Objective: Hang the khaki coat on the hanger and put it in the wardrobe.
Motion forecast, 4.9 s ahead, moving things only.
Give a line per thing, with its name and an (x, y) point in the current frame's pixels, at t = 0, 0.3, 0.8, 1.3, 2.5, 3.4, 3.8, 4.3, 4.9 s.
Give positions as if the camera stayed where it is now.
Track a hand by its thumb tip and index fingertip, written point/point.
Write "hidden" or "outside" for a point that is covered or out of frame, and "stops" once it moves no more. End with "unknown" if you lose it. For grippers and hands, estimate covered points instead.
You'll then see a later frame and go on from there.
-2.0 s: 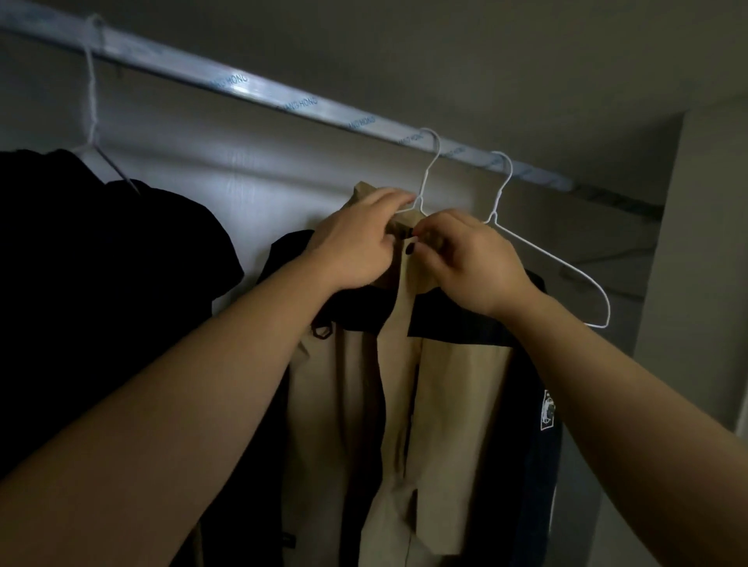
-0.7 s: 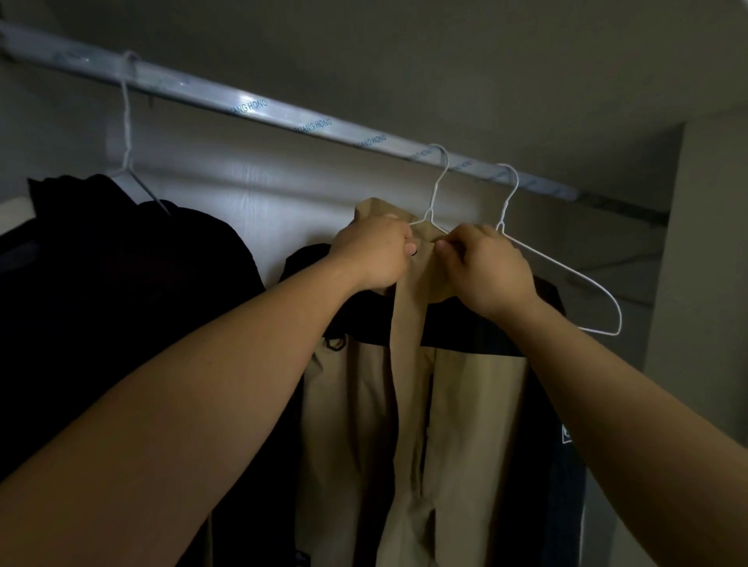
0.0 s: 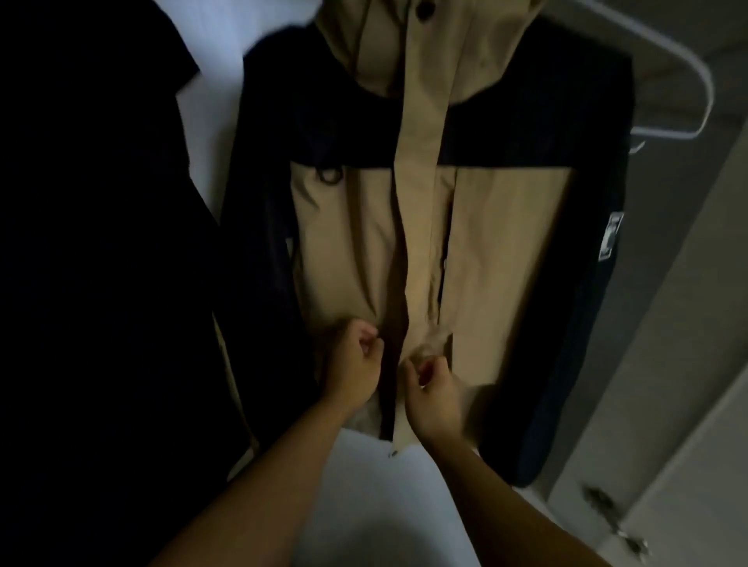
khaki and black coat: (415, 222) (417, 230) (423, 250) (419, 259) (417, 230) (420, 260) (422, 244) (424, 232) (401, 238)
left hand: (381, 339)/(379, 332) (389, 425)/(390, 408) (390, 449)/(386, 446) (389, 445)/(385, 448) (391, 374)/(395, 376) outside outside outside (258, 28)/(279, 54)
right hand: (407, 360)/(413, 370) (397, 459)/(405, 463) (396, 472)/(388, 475) (386, 484)/(380, 482) (429, 393)/(417, 429) outside outside outside (546, 11)/(531, 55)

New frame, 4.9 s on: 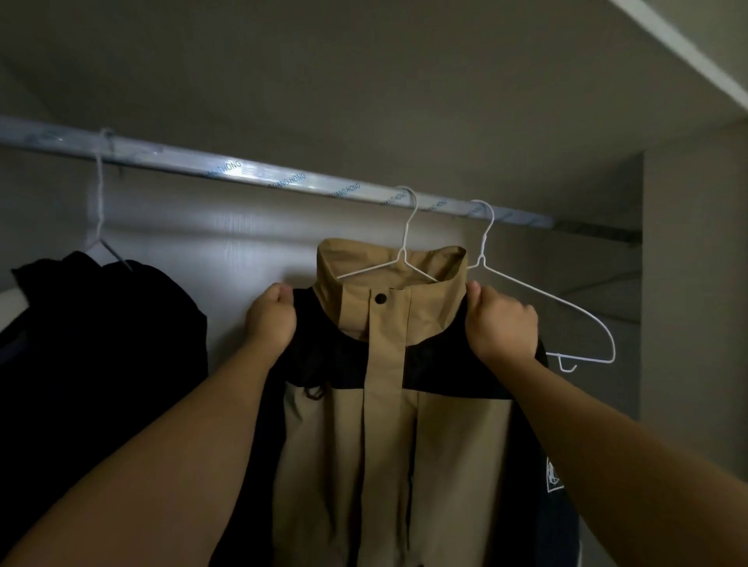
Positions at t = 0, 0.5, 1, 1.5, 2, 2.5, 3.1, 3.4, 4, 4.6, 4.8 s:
khaki and black coat: (386, 450) (400, 454) (394, 458) (391, 456) (410, 459) (409, 455) (409, 452) (414, 449) (404, 451) (397, 454) (388, 451)
left hand: (283, 290)/(296, 304) (281, 305)/(283, 309) (306, 286)/(310, 291) (319, 277)/(330, 293) (324, 286)/(298, 324) (322, 286)/(326, 299) (324, 285)/(326, 299) (323, 285)/(322, 300) (289, 286)/(295, 314) (307, 262)/(316, 291) (350, 237)/(347, 260)
right hand: (475, 289)/(472, 310) (490, 286)/(483, 304) (472, 292)/(465, 305) (466, 285)/(458, 294) (485, 285)/(475, 291) (473, 280)/(467, 294) (515, 292)/(527, 314) (530, 268)/(536, 301) (463, 270)/(475, 289) (458, 268)/(467, 293) (454, 280)/(466, 296)

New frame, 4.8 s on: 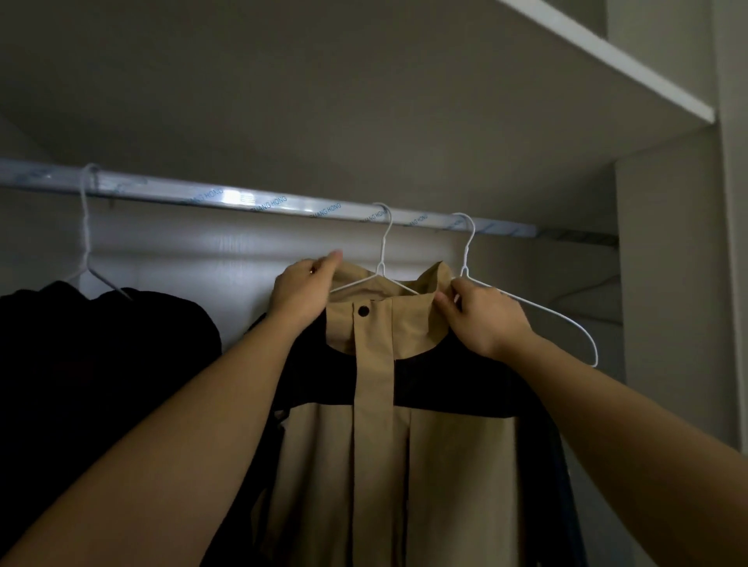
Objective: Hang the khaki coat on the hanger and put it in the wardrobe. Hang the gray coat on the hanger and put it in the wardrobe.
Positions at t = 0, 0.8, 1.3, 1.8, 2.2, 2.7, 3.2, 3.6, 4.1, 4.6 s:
khaki and black coat: (378, 465) (372, 456) (377, 468) (338, 476) (328, 500) (387, 495) (387, 495) (387, 495) hidden hidden
white wire hanger: (381, 271) (381, 271) (385, 273) (319, 263) (308, 268) (296, 273) hidden hidden hidden hidden
white wire hanger: (479, 283) (479, 283) (479, 283) (479, 283) (479, 283) (470, 312) (548, 312) outside outside hidden
left hand: (333, 254)/(333, 276) (288, 265)/(296, 271) (378, 239)/(373, 258) (309, 243)/(317, 257) (343, 229)/(339, 219) (460, 289)/(461, 298) (597, 285)/(598, 286) outside unknown
right hand: (436, 292)/(450, 307) (461, 260)/(464, 250) (451, 295)/(465, 324) (365, 313)/(365, 306) (431, 265)/(436, 294) (548, 306)/(547, 317) (665, 342)/(655, 365) outside unknown

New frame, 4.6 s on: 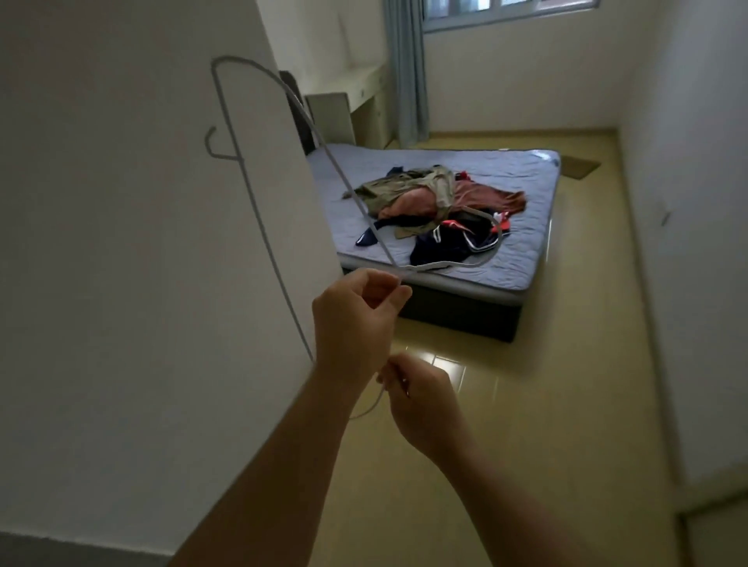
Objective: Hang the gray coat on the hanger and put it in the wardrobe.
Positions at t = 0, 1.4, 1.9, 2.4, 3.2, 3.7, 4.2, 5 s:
white wire hanger: (321, 257) (429, 162) (439, 175) (430, 180) (447, 194) (438, 197) (439, 164) (467, 155)
gray-olive hooded coat: (403, 187) (403, 187) (403, 187) (403, 187) (413, 187) (406, 186) (406, 159) (440, 164)
left hand: (408, 288)/(399, 280) (440, 138)/(437, 138) (404, 166)/(405, 166) (407, 179)/(408, 180) (445, 187)/(445, 189) (424, 184)/(425, 185) (429, 118)/(428, 115) (438, 96)/(434, 97)
right hand: (386, 364)/(380, 375) (441, 153)/(438, 153) (438, 160)/(434, 164) (430, 162)/(429, 164) (444, 182)/(442, 182) (434, 187)/(432, 187) (432, 149)/(434, 148) (456, 132)/(461, 135)

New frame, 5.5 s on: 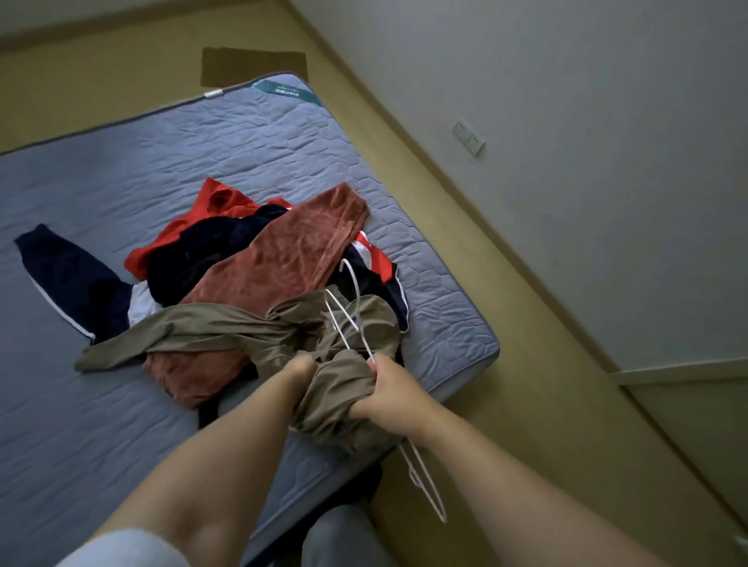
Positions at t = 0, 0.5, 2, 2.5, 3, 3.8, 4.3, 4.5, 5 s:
white wire hanger: (372, 368) (424, 402) outside hidden hidden outside outside outside outside
gray-olive hooded coat: (327, 357) (349, 397) outside outside outside outside outside outside outside
right hand: (343, 407)/(354, 373) (406, 444)/(414, 435) outside unknown

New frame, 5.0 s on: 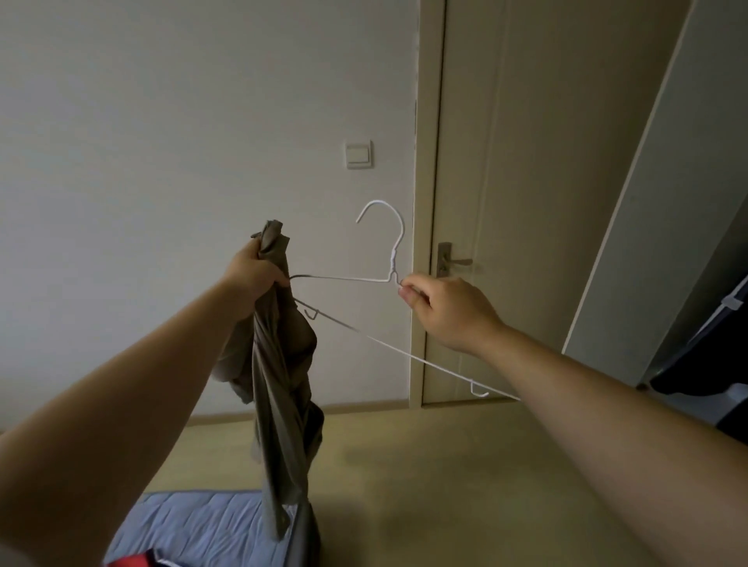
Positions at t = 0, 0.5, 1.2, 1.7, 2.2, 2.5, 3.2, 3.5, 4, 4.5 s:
white wire hanger: (392, 318) (384, 317) (360, 338) (351, 304) (337, 300) (325, 276) (260, 319) (321, 333) (294, 299) (267, 295)
gray-olive hooded coat: (278, 374) (265, 389) (331, 404) (351, 388) (318, 371) (292, 345) (302, 381) (317, 384) (308, 363) (293, 371)
left hand: (286, 284)/(281, 248) (233, 277)/(254, 251) (363, 297)/(368, 282) (346, 257)/(336, 276) (345, 253)/(332, 259) (330, 221)/(330, 224) (251, 266)/(266, 223) (340, 290)/(325, 272) (281, 254)/(289, 238) (252, 252)/(261, 232)
right hand: (404, 286)/(407, 294) (403, 278)/(402, 284) (358, 279)/(354, 267) (367, 267)/(365, 282) (359, 322)/(366, 303) (331, 384)/(332, 369) (345, 265)/(352, 268) (310, 233)/(311, 238) (376, 301)/(366, 299) (319, 336)/(313, 335)

